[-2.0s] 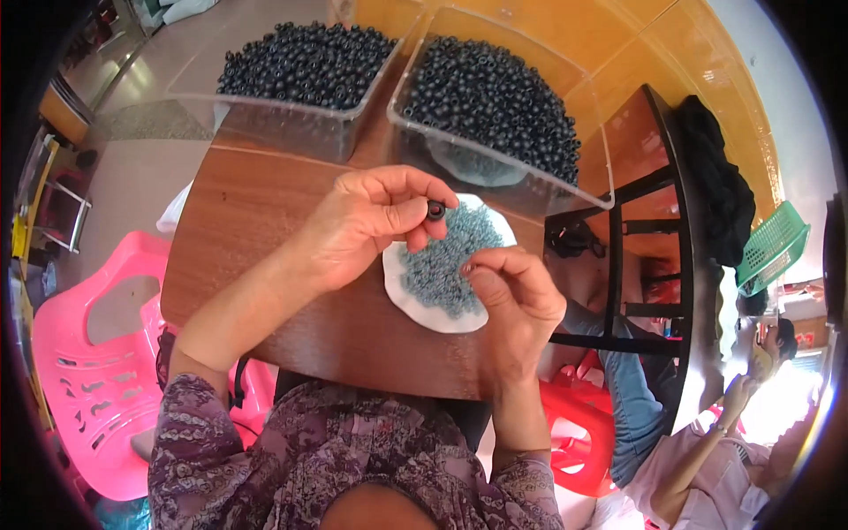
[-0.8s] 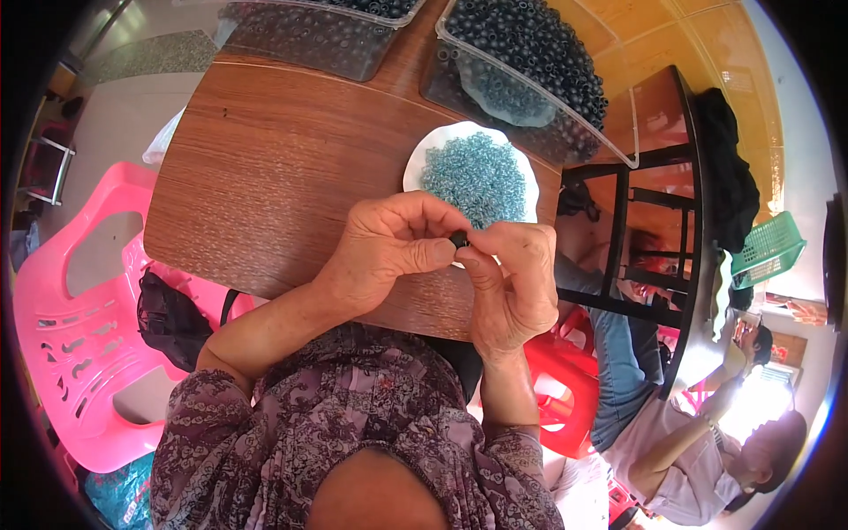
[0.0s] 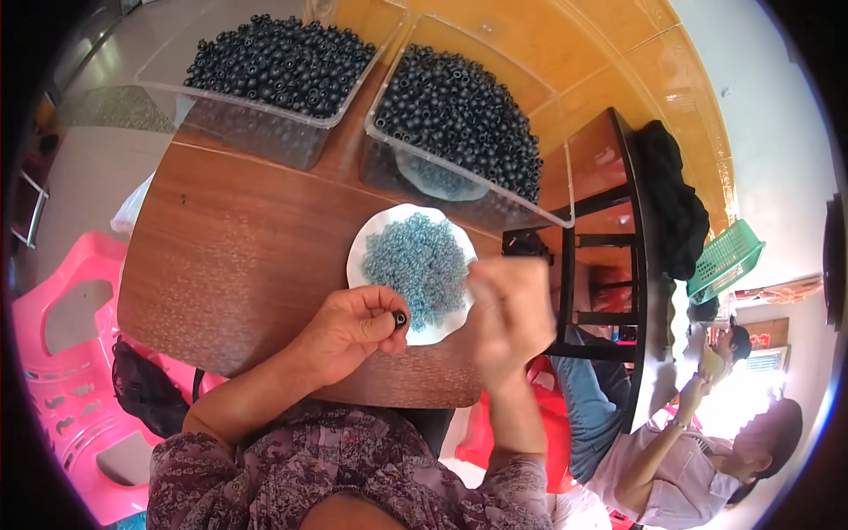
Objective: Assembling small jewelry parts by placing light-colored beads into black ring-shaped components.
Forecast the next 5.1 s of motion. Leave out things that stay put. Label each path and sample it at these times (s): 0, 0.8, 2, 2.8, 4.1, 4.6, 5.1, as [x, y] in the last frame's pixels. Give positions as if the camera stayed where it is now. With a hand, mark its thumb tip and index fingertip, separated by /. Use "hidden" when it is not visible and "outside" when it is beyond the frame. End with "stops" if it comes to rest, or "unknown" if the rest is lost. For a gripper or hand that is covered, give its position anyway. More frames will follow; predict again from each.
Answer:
black ring-shaped bead shell: [399, 318] [394, 312] [401, 327] [408, 342] [404, 336] hidden hidden
black ring-shaped cap: hidden hidden [422, 325] [417, 341] hidden hidden hidden
left hand: [391, 316]/[404, 313] [387, 313]/[397, 308] [391, 327]/[403, 319] [404, 343]/[408, 333] [396, 339]/[400, 338] [327, 228]/[326, 207] [276, 103]/[271, 53]
right hand: [481, 274]/[483, 266] [452, 145]/[463, 138] [426, 332]/[428, 321] [421, 349]/[424, 337] [406, 344]/[413, 335] [432, 375]/[454, 354] [485, 416]/[497, 408]

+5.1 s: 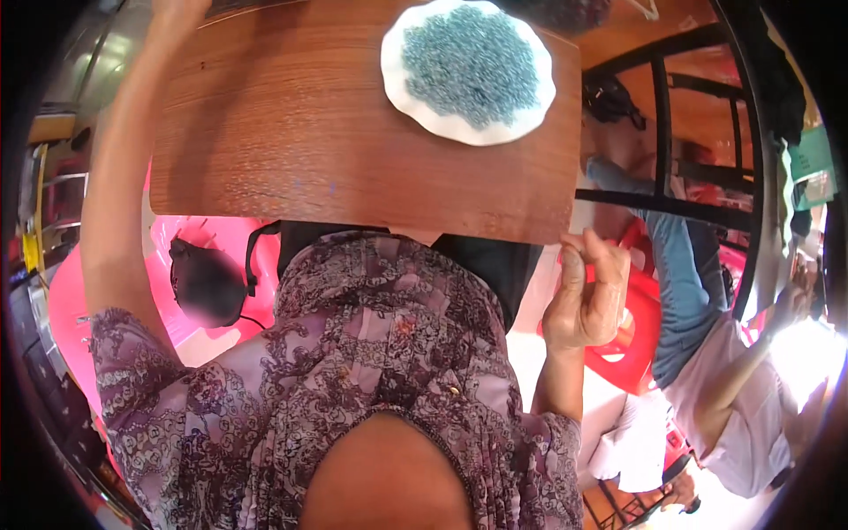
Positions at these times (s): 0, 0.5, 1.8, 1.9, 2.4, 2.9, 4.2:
right hand: [572, 244]/[590, 227] [573, 239]/[586, 236] [585, 245]/[592, 238] [573, 251]/[579, 243] [567, 235]/[571, 229] [528, 236]/[529, 232] [490, 232]/[484, 207]

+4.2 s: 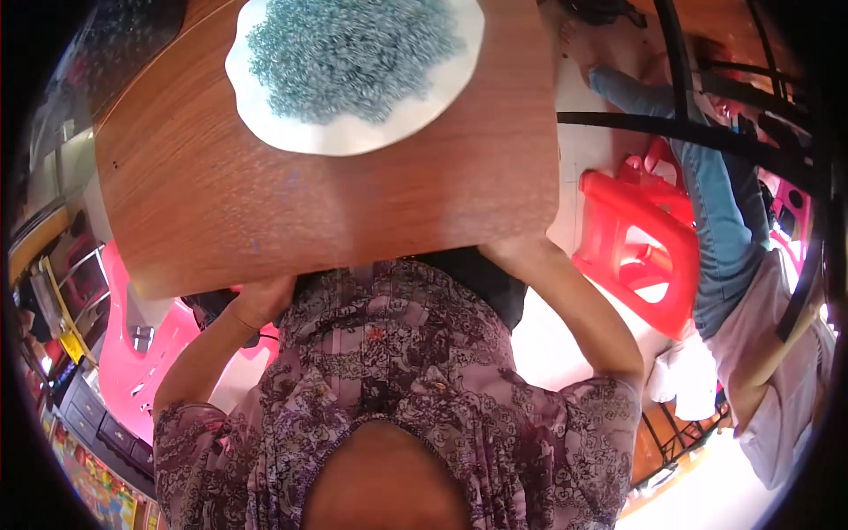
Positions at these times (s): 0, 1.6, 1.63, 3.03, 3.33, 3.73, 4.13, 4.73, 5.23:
black ring-shaped bead shell: hidden hidden hidden [216, 75] [245, 109] [255, 128] [275, 154] [298, 184] [288, 158]
left hand: [293, 268]/[306, 242] [324, 116]/[319, 99] [331, 116]/[327, 99] [203, 105]/[202, 64] [230, 129]/[221, 94] [249, 142]/[250, 103] [248, 175]/[256, 141] [292, 194]/[305, 177] [279, 169]/[292, 145]

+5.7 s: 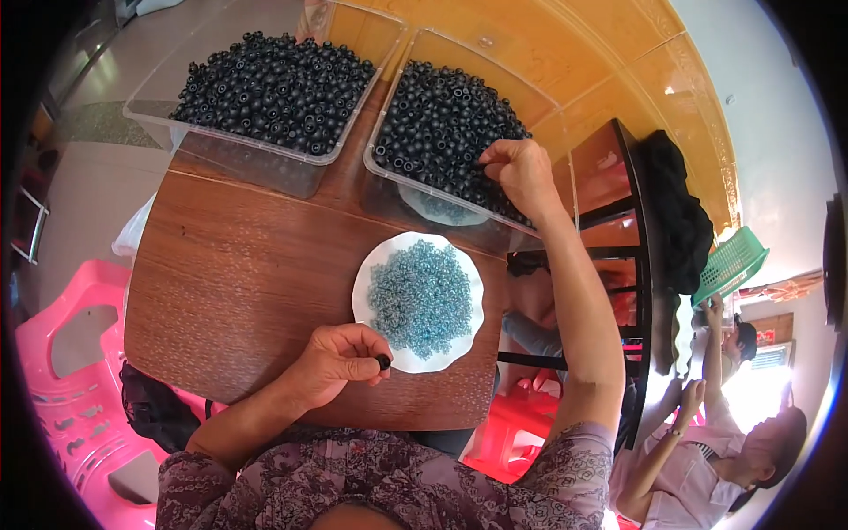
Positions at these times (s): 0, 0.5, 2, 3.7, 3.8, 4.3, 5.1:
black ring-shaped bead shell: [382, 360] [375, 339] hidden [376, 345] [375, 346] [376, 347] [404, 375]
left hand: [377, 365]/[385, 356] [367, 341]/[374, 332] unknown
right hand: [491, 168]/[487, 160] [439, 332]/[438, 323] [444, 353]/[440, 347] [442, 357]/[438, 347] [442, 359]/[439, 349] [442, 370]/[434, 362] [420, 384]/[426, 377]

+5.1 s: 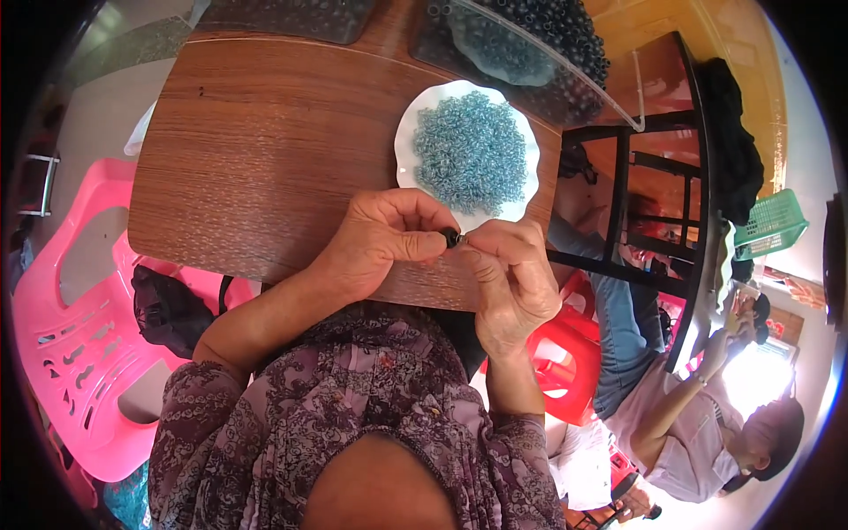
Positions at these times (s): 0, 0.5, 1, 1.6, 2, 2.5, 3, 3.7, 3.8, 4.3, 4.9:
black ring-shaped bead shell: [449, 237] [448, 234] [454, 205] [443, 184] [438, 198] [445, 180] [465, 237] [466, 249] [469, 250] [470, 249] [476, 255]
left hand: [444, 242]/[450, 225] [443, 243]/[452, 223] [444, 204]/[456, 191] [438, 187]/[446, 181] [433, 196]/[440, 189] [440, 185]/[450, 175] [460, 237]/[469, 227] [462, 252]/[471, 241] [461, 252]/[471, 242] [462, 246]/[471, 244] [470, 252]/[478, 250]
right hand: [468, 249]/[478, 238] [461, 251]/[470, 238] [454, 235]/[473, 204] [579, 31]/[572, 21] [557, 38]/[551, 25] [560, 79]/[559, 66] [482, 254]/[493, 237] [478, 261]/[486, 247] [478, 262]/[487, 249] [483, 258]/[487, 244] [488, 260]/[494, 249]

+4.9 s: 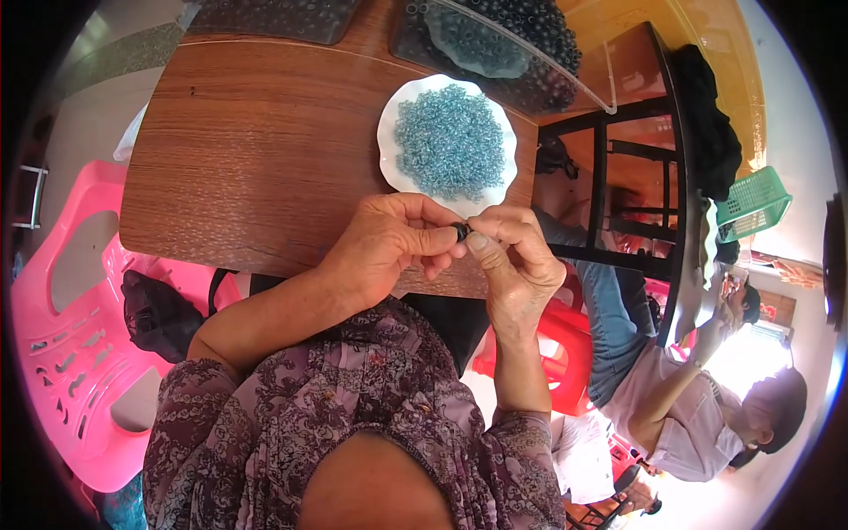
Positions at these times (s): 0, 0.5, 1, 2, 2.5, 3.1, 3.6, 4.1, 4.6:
black ring-shaped bead shell: [458, 232] [457, 236] [461, 243] [428, 236] hidden hidden hidden hidden hidden
left hand: [452, 229]/[460, 227] [447, 232]/[453, 230] [448, 236]/[454, 233] [420, 229]/[424, 232] outside [398, 180]/[411, 166] [411, 219]/[422, 202] [418, 201]/[426, 186] [475, 10]/[488, 7]
right hand: [470, 237]/[475, 225] [444, 246]/[466, 222] [448, 244]/[472, 232] [424, 252]/[445, 231] [460, 208]/[459, 195] [467, 215]/[458, 199] [462, 230]/[462, 208] [468, 216]/[473, 202] [482, 215]/[489, 208]

